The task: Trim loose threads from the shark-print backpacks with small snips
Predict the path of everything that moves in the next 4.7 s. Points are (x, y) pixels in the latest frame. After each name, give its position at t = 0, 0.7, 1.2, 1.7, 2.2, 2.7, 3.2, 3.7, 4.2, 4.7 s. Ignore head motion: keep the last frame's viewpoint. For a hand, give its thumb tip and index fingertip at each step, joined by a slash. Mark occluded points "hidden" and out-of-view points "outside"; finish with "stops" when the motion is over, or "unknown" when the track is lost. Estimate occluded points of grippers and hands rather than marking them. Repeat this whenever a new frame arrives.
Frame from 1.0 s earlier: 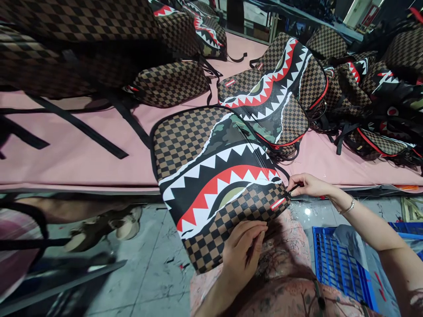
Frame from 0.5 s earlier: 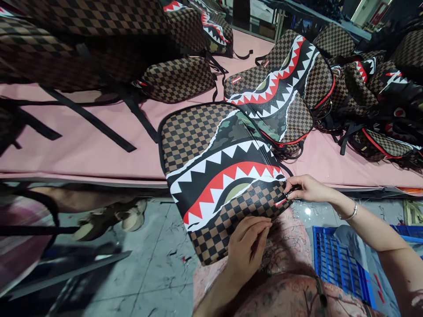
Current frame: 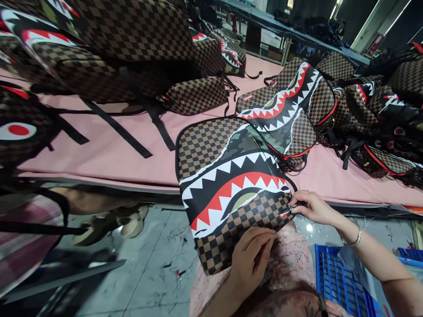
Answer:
checkered shark-print backpack with black back: (231, 189) (236, 197) (231, 197) (250, 190) (241, 196) (237, 194) stops
small red-handled thread snips: (291, 208) (292, 192) (292, 182) (254, 245) (255, 210) (246, 205) (241, 209) (239, 210) (242, 206) (234, 209)
left hand: (269, 244)/(277, 239) (201, 224)/(173, 210) (192, 226)/(186, 213) (206, 200)/(217, 196) (160, 249)/(180, 229) (216, 231)/(215, 223) stops
right hand: (291, 210)/(291, 208) (289, 181)/(284, 185) (288, 179)/(281, 173) (257, 247)/(223, 243) (251, 218)/(252, 208) (244, 209)/(240, 204) (241, 211)/(234, 207) (239, 213)/(233, 209) (241, 208)/(236, 209) (233, 211)/(229, 212)

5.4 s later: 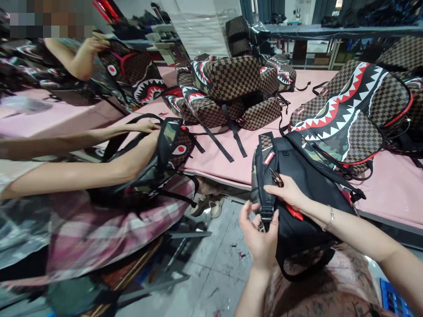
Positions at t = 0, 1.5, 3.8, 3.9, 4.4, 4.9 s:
checkered shark-print backpack with black back: (301, 189) (302, 193) (308, 194) stops
small red-handled thread snips: (281, 185) (278, 201) (287, 201) (295, 200) (297, 216) (294, 217)
left hand: (274, 214)/(255, 204) (265, 214)/(263, 208) (234, 255)/(235, 251) (266, 237)/(265, 226) (280, 237)/(271, 217) (280, 239)/(275, 221)
right hand: (264, 188)/(270, 189) (278, 203)/(276, 202) (284, 206)/(281, 200) (296, 204)/(291, 201) (295, 218)/(291, 216) (294, 217)/(291, 218)

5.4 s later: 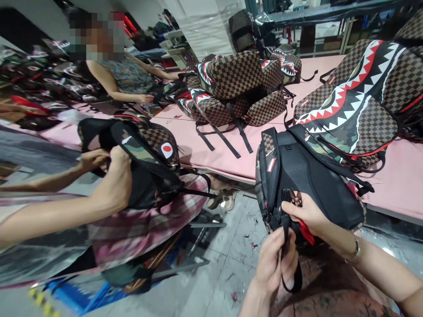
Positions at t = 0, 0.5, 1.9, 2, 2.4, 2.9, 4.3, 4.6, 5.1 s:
checkered shark-print backpack with black back: (309, 187) (308, 185) (308, 182) (308, 182) (309, 183) (308, 184) (301, 180) (301, 178) (300, 177)
small red-handled thread snips: (297, 206) (292, 207) (292, 212) (292, 213) (289, 213) (290, 213) (277, 190) (270, 188) (273, 193)
left hand: (284, 229)/(292, 240) (276, 225)/(274, 219) (276, 223)/(276, 218) (277, 224)/(276, 218) (276, 225)/(275, 219) (274, 226)/(272, 219) (254, 179)/(257, 177) (254, 183)/(253, 176) (256, 184)/(258, 191)
right hand: (280, 204)/(284, 209) (292, 209)/(289, 201) (295, 215)/(290, 209) (294, 215)/(290, 210) (293, 213)/(289, 213) (295, 214)/(294, 213) (266, 196)/(268, 193) (260, 196)/(266, 195) (277, 192)/(276, 192)

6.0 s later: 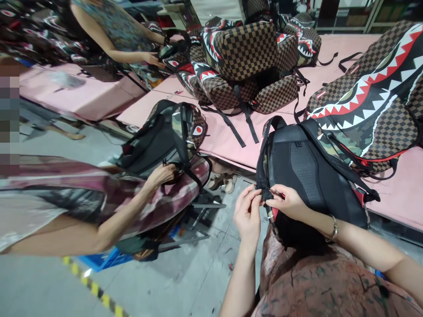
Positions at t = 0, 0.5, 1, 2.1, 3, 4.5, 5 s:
checkered shark-print backpack with black back: (312, 183) (314, 186) (315, 183) (318, 184) (316, 186) (311, 194) (311, 200)
small red-handled thread snips: (276, 195) (277, 199) (295, 192) (294, 178) (292, 196) (384, 195) (377, 208)
left hand: (262, 197)/(259, 193) (259, 195)/(261, 206) (254, 190)/(267, 199) (282, 193)/(280, 193) (277, 198)/(276, 199) (238, 201)/(236, 201) (283, 198)/(280, 185)
right hand: (268, 202)/(269, 200) (273, 206)/(276, 205) (293, 196)/(290, 193) (281, 180)/(285, 187) (289, 196)/(288, 198) (371, 187)/(366, 188) (356, 214)/(353, 204)

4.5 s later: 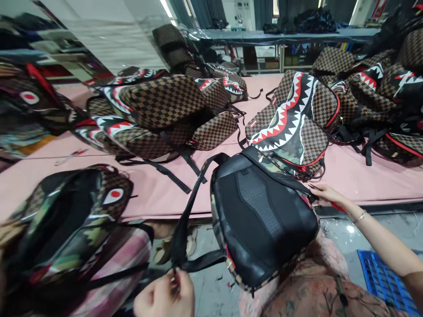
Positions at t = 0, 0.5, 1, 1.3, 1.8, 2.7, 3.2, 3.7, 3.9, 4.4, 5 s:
checkered shark-print backpack with black back: (264, 218) (259, 228) (238, 225) (238, 227) (239, 223) (243, 223) (243, 222) (242, 221) (239, 222) (238, 224) (229, 226)
small red-handled thread snips: (321, 192) (310, 210) (280, 220) (278, 226) (276, 211) (275, 221) (273, 219) (270, 216) (291, 217) (294, 227) (287, 212)
left hand: (182, 270)/(178, 273) (231, 240)/(227, 226) (265, 234)/(247, 214) (274, 236)/(266, 219) (260, 229)/(261, 229) (256, 230)/(257, 231) (258, 228)/(258, 230) (253, 228)/(254, 233) (232, 228)/(254, 234) (264, 208)/(258, 223) (248, 213)/(257, 211)
right hand: (310, 190)/(309, 191) (295, 224)/(295, 214) (268, 228)/(268, 227) (285, 225)/(279, 231) (271, 217)/(268, 215) (279, 219)/(279, 217) (277, 216)/(278, 216) (277, 212)/(275, 212) (281, 227)/(274, 212) (279, 230)/(279, 234) (284, 216)/(280, 211)

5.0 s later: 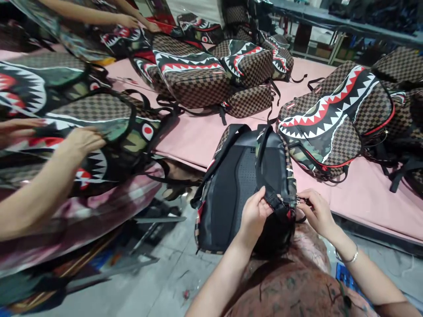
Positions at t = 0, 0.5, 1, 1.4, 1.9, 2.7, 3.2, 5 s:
checkered shark-print backpack with black back: (246, 192) (246, 191) (245, 190) (246, 191) (245, 190) (245, 190) (246, 189) (259, 193)
small red-handled thread snips: (303, 202) (300, 197) (295, 190) (301, 193) (298, 195) (296, 195) (302, 194) (293, 238)
left hand: (266, 187)/(274, 189) (269, 187)/(276, 192) (274, 188)/(281, 193) (273, 188)/(280, 192) (274, 188)/(280, 194) (277, 188)/(281, 195) (277, 189)/(282, 194) (207, 191)/(215, 187)
right hand: (299, 204)/(296, 198) (297, 202)/(295, 197) (292, 195)/(290, 191) (299, 198)/(296, 194) (296, 200)/(293, 196) (292, 202)/(291, 198) (298, 195)/(297, 193) (284, 240)/(291, 245)

